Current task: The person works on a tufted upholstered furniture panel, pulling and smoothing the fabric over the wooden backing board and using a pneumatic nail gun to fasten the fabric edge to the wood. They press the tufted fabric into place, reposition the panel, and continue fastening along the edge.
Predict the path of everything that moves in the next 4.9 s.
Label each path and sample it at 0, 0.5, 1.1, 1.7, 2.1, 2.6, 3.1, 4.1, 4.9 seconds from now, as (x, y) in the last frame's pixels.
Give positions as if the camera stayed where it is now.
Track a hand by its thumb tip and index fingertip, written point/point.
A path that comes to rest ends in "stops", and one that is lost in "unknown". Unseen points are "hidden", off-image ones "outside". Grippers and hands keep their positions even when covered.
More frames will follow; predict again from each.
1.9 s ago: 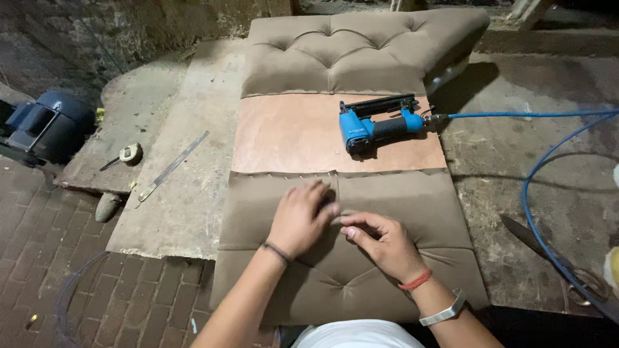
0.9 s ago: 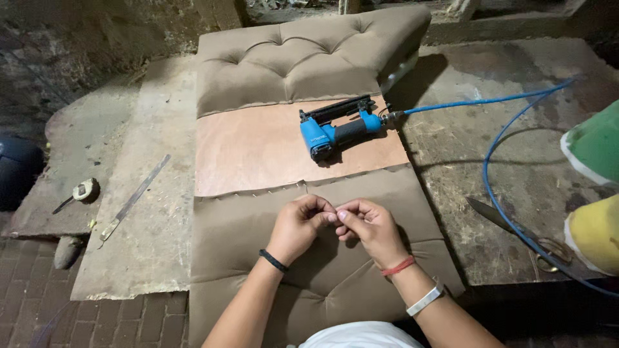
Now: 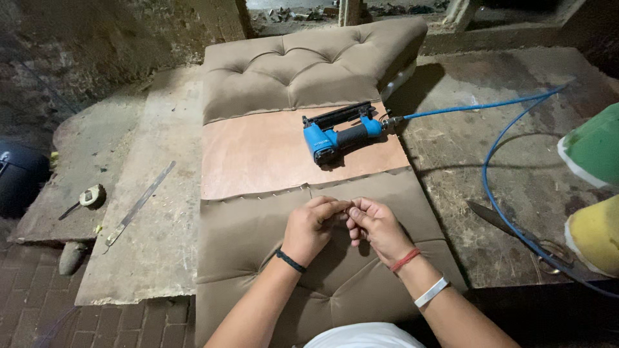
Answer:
left hand: (338, 218)/(346, 203) (336, 216)/(342, 205) (331, 208)/(338, 197) (332, 224)/(347, 201) (338, 221)/(338, 182) (345, 224)/(345, 184) (334, 215)/(328, 175) (343, 227)/(350, 205) (328, 206)/(323, 175)
right hand: (352, 209)/(347, 214) (351, 205)/(346, 213) (348, 210)/(343, 199) (354, 207)/(349, 197) (353, 208)/(355, 183) (352, 211)/(350, 184) (391, 192)/(403, 168) (355, 209)/(350, 200) (414, 181)/(417, 161)

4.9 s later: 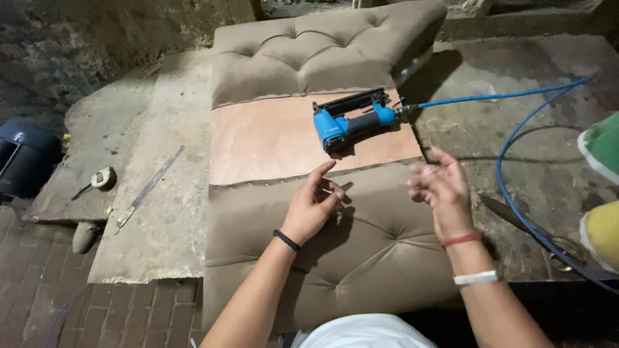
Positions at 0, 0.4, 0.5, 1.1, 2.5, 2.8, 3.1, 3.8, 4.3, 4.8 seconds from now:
blue pneumatic nail gun: (352, 121) (352, 121) (352, 121) (362, 105) (438, 118) (428, 117) (423, 101) (352, 110) (359, 116) (359, 116)
left hand: (338, 194)/(334, 163) (384, 222)/(373, 179) (404, 222)/(387, 174) (393, 202)/(373, 168) (400, 200)/(384, 170) (398, 199)/(382, 170) (399, 198)/(384, 169) (262, 219)/(232, 190) (251, 208)/(218, 178) (252, 208)/(212, 187)
right hand: (428, 171)/(433, 151) (397, 170)/(396, 158) (390, 144)/(390, 125) (372, 117)/(360, 107) (443, 120)/(433, 127) (433, 118)/(429, 124) (435, 108)/(399, 116) (346, 133)/(343, 109) (261, 232)/(260, 183) (245, 227)/(248, 178)

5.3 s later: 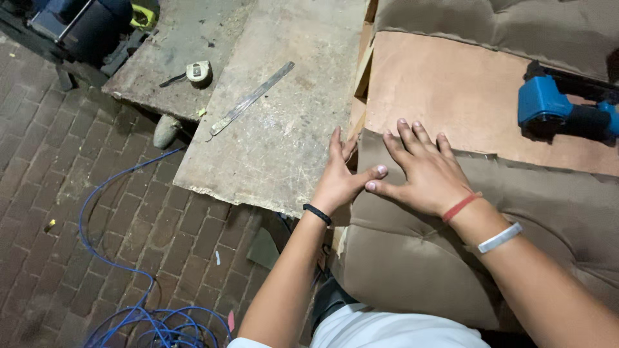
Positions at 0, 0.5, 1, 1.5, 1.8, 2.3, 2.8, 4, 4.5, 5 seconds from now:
left hand: (382, 171)/(332, 129) (386, 192)/(364, 147) (403, 243)/(380, 181) (494, 239)/(483, 185) (486, 225)/(456, 176) (514, 247)/(484, 195) (525, 260)/(513, 217) (561, 246)/(578, 223) (504, 237)/(484, 206) (493, 229)/(479, 203)
right hand: (370, 189)/(387, 132) (424, 168)/(427, 146) (525, 249)/(550, 213) (539, 260)/(553, 208) (542, 254)/(558, 206) (553, 241)/(557, 206) (581, 249)/(582, 233) (593, 257)/(595, 250) (598, 276)/(598, 250) (524, 276)/(526, 209)

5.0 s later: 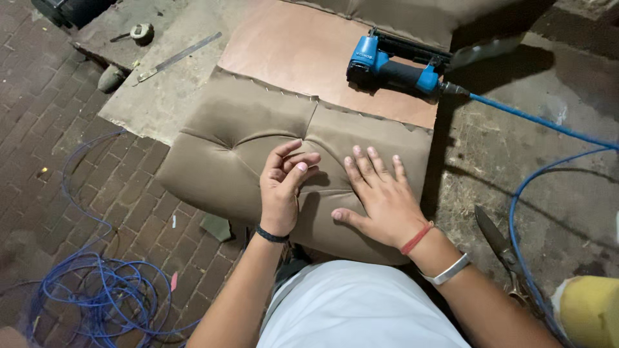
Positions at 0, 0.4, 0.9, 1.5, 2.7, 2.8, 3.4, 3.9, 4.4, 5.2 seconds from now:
left hand: (303, 165)/(298, 143) (316, 173)/(326, 157) (318, 179)/(330, 163) (321, 180)/(334, 156) (335, 180)/(332, 136) (335, 180)/(334, 137) (332, 183)/(339, 143) (334, 177)/(336, 139) (336, 176)/(341, 149) (346, 198)/(348, 190)
right hand: (333, 214)/(349, 158) (333, 167)/(327, 152) (340, 166)/(333, 157) (342, 162)/(332, 151) (342, 167)/(333, 144) (339, 167)/(330, 156) (343, 167)/(336, 142) (343, 163)/(340, 132) (346, 160)/(337, 145) (364, 198)/(359, 192)

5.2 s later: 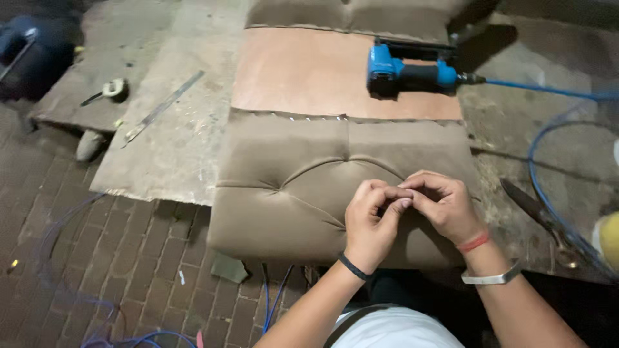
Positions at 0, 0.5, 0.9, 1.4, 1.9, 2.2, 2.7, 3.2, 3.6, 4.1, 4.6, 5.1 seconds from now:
left hand: (405, 201)/(406, 193) (399, 202)/(401, 196) (387, 196)/(389, 167) (368, 197)/(380, 160) (365, 188)/(372, 174) (366, 184)/(359, 155) (284, 196)/(291, 166) (311, 209)/(313, 181) (320, 212)/(321, 188) (272, 181)/(258, 166) (277, 185)/(284, 172) (291, 178)/(268, 156)
right hand: (410, 196)/(403, 192) (412, 201)/(407, 194) (393, 183)/(382, 163) (388, 172)/(368, 154) (379, 176)/(369, 167) (377, 173)/(365, 155) (381, 179)/(374, 161) (354, 206)/(349, 189) (338, 217)/(347, 205) (338, 216)/(344, 195) (330, 217)/(341, 194) (340, 197)/(344, 165)

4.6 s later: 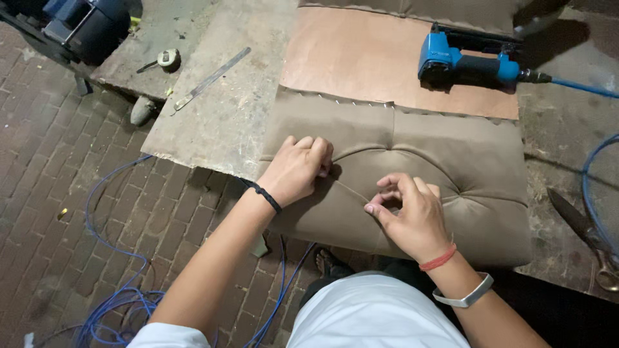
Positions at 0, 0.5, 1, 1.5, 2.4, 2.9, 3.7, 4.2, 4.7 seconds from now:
left hand: (316, 170)/(325, 157) (332, 164)/(312, 140) (330, 154)/(321, 147) (332, 145)/(331, 134) (338, 146)/(329, 129) (319, 140)/(307, 130) (359, 142)/(358, 134) (367, 134)/(371, 124) (372, 137)/(377, 118)
right hand: (367, 208)/(382, 186) (381, 189)/(390, 157) (356, 145)/(355, 133) (348, 139)/(351, 117) (356, 138)/(349, 115) (369, 138)/(358, 121) (369, 148)/(357, 130) (376, 132)/(368, 126) (380, 128)/(369, 121)

